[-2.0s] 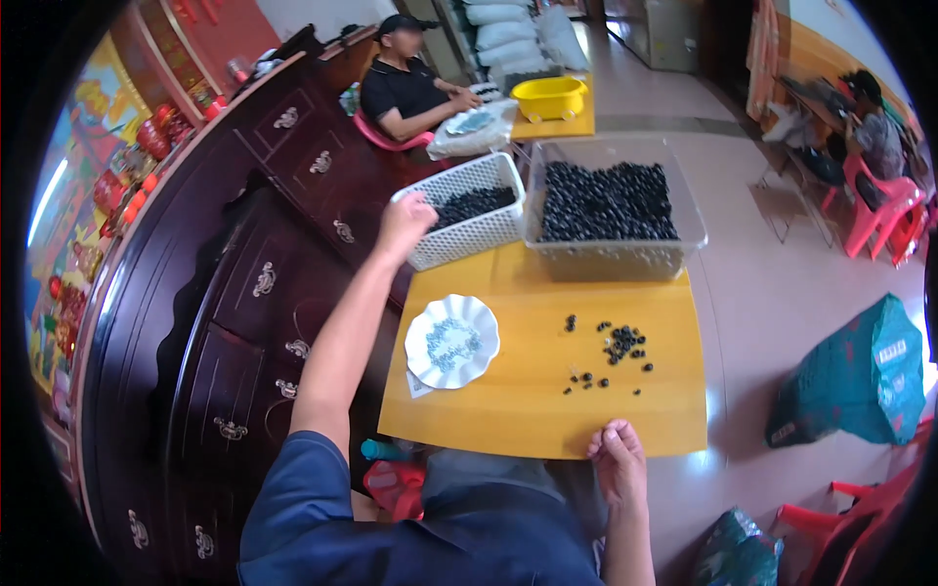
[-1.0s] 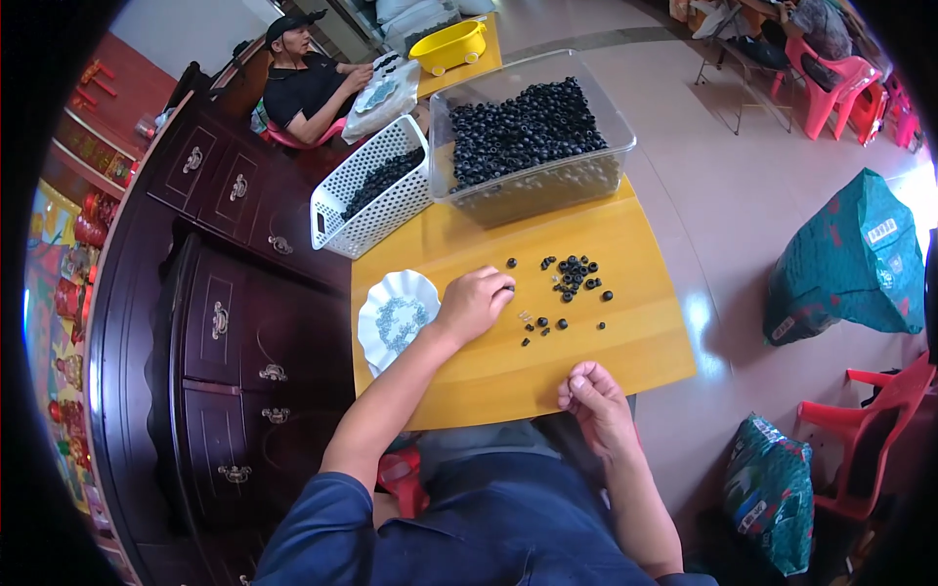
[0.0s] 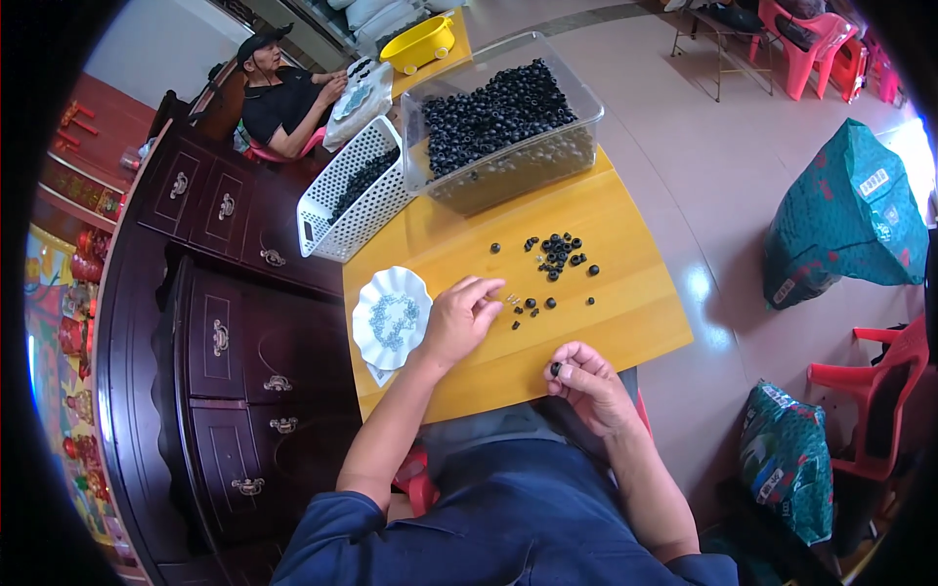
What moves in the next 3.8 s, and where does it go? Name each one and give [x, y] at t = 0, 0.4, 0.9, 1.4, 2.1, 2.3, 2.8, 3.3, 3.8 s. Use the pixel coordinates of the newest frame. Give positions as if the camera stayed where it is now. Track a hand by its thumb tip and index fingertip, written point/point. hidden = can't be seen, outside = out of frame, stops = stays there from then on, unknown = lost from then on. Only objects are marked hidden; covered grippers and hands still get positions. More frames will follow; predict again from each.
tiny metal spring: [511, 299] [511, 299] [516, 298] [525, 338] hidden hidden hidden hidden hidden
left hand: [500, 307]/[503, 290] [509, 302]/[511, 294] [509, 300]/[508, 296] [516, 341]/[515, 336] [545, 375]/[539, 366] [540, 382]/[536, 372] [498, 277]/[497, 269] [537, 276]/[535, 275] [495, 307]/[495, 299]

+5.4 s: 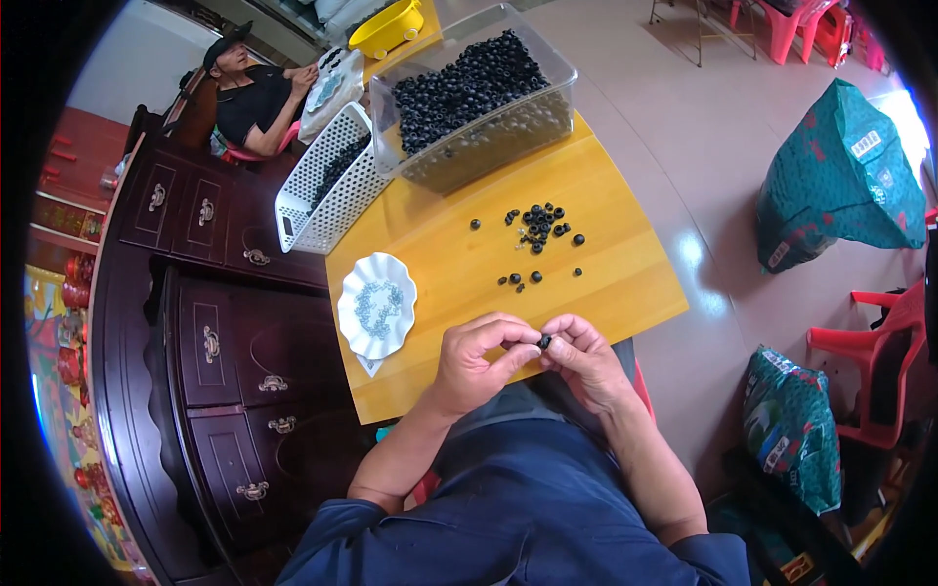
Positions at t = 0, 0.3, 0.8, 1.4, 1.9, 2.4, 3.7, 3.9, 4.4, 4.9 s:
round black plastic shell: [545, 341] [542, 342] [541, 343] [540, 342] [543, 340] [534, 353] [534, 365] stops
left hand: [534, 350]/[534, 339] [531, 349]/[529, 340] [529, 351]/[528, 341] [529, 347]/[529, 336] [533, 346]/[533, 338] [529, 369]/[536, 342] [540, 375]/[539, 357] [540, 375]/[540, 355] [536, 373]/[538, 359] [531, 371]/[537, 359]
right hand: [555, 342]/[549, 330] [553, 343]/[546, 331] [550, 344]/[546, 332] [552, 342]/[545, 332] [554, 343]/[547, 330] [544, 351]/[539, 339] [549, 365]/[557, 352] [548, 363]/[555, 352] [544, 364]/[555, 355] [539, 365]/[551, 356]

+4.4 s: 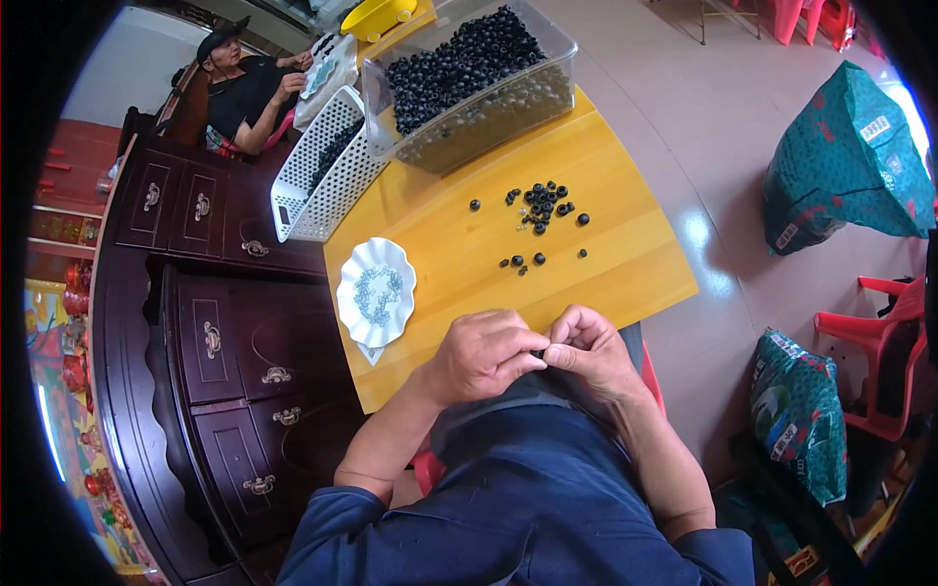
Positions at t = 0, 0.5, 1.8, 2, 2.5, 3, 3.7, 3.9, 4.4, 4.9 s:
round black plastic shell: [475, 204] [475, 204] [475, 204] [475, 204] [475, 204] [529, 299] [563, 316] [565, 316] [564, 306] [561, 308]
left hand: [541, 360]/[543, 346] [536, 358]/[541, 346] [331, 209]/[327, 195] [313, 192]/[306, 175] [479, 210]/[472, 192] [525, 300]/[526, 288] [509, 237]/[504, 223] [518, 234]/[512, 224] [516, 233]/[512, 231] [512, 237]/[509, 238]
right hand: [549, 351]/[560, 341] [544, 352]/[556, 342] [554, 330]/[555, 322] [556, 326]/[555, 319] [557, 327]/[558, 320] [563, 316]/[554, 312] [573, 311]/[563, 310] [575, 312]/[564, 308] [572, 307]/[560, 297] [568, 308]/[556, 298]

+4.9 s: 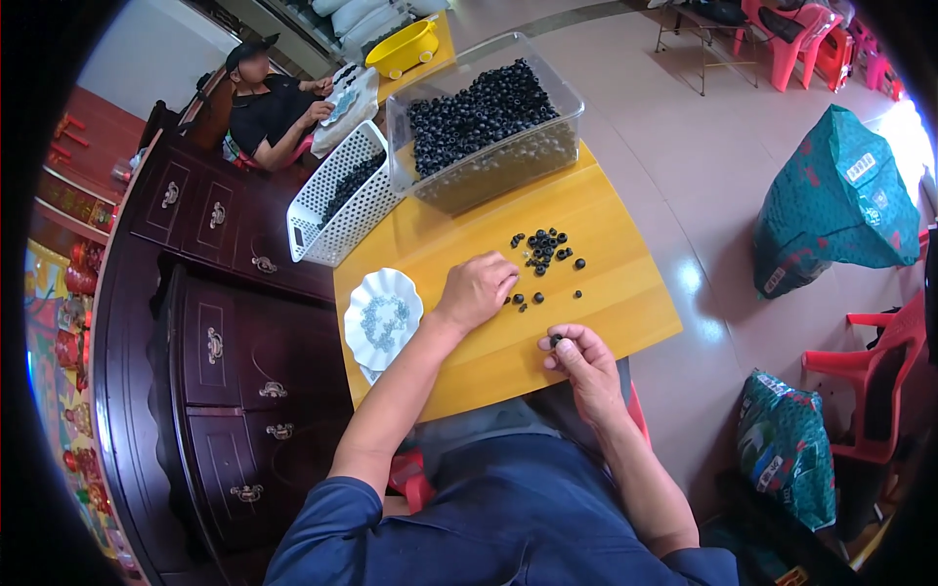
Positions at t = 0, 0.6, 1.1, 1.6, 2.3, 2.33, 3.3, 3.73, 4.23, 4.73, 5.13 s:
round black plastic shell: [555, 341] [553, 343] [549, 352] [549, 355] [550, 352] [550, 351] [546, 354] [547, 353] [544, 356] [540, 372] [538, 373]
small black plastic plunger: [507, 300] hidden hidden hidden hidden hidden [540, 358] [538, 356] hidden hidden hidden
tiny metal spring: hidden [536, 329] [545, 349] hidden hidden hidden hidden hidden hidden hidden hidden
left hand: [514, 277]/[511, 277] [523, 326]/[520, 321] [539, 352]/[539, 346] [513, 346]/[515, 337] [495, 331]/[494, 324] [496, 332]/[495, 327] [536, 364]/[531, 354] [537, 367]/[529, 355] [537, 369]/[530, 355] [542, 393]/[549, 359] [545, 393]/[541, 371]
right hand: [562, 343]/[552, 333] [560, 345]/[552, 331] [553, 349]/[548, 340] [559, 353]/[549, 346] [560, 353]/[553, 341] [560, 353]/[553, 341] [557, 352]/[548, 342] [557, 353]/[548, 342] [550, 357]/[544, 346] [549, 367]/[551, 354] [544, 373]/[553, 360]

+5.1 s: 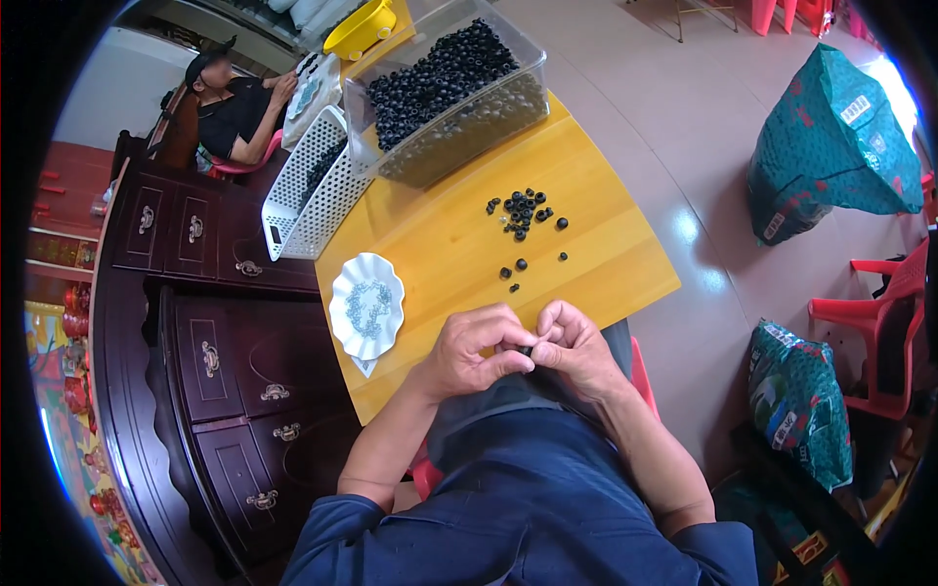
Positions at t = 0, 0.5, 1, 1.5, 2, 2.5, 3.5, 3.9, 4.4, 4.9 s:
round black plastic shell: [526, 350] [532, 352] [533, 350] [461, 329] [464, 320] hidden hidden hidden hidden hidden
round black plastic shell: [504, 272] [504, 272] [504, 272] [504, 272] [504, 272] [504, 272] [504, 272] [504, 272] [504, 272] [524, 307]
left hand: [537, 370]/[532, 346] [539, 369]/[539, 348] [537, 360]/[538, 345] [472, 337]/[470, 322] [466, 332]/[466, 319] [300, 206]/[300, 194] [492, 221]/[497, 213] [492, 228]/[496, 218] [505, 281]/[509, 266] [517, 311]/[524, 300]
right hand: [535, 347]/[544, 332] [540, 349]/[549, 335] [542, 349]/[549, 331] [547, 351]/[549, 327] [548, 343]/[552, 324] [550, 335]/[555, 323] [547, 332]/[548, 327] [546, 330]/[548, 327] [546, 329]/[546, 328] [554, 311]/[541, 320]

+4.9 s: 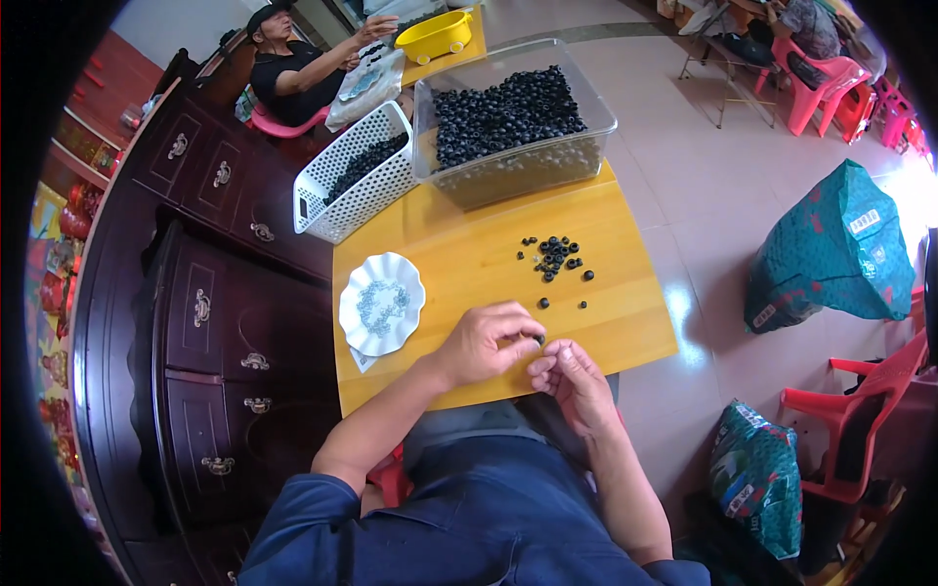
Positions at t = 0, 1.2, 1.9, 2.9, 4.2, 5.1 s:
round black plastic shell: [539, 340] [554, 357] [551, 356] [560, 354] [553, 357] [551, 358]
small black plastic plunger: [520, 255] [520, 255] [520, 255] [520, 255] [540, 338] [545, 357]
left hand: [530, 343]/[539, 334] [529, 258]/[530, 255] [538, 355]/[543, 347] [527, 328]/[539, 306] [531, 345]/[541, 336] [539, 361]/[540, 352]

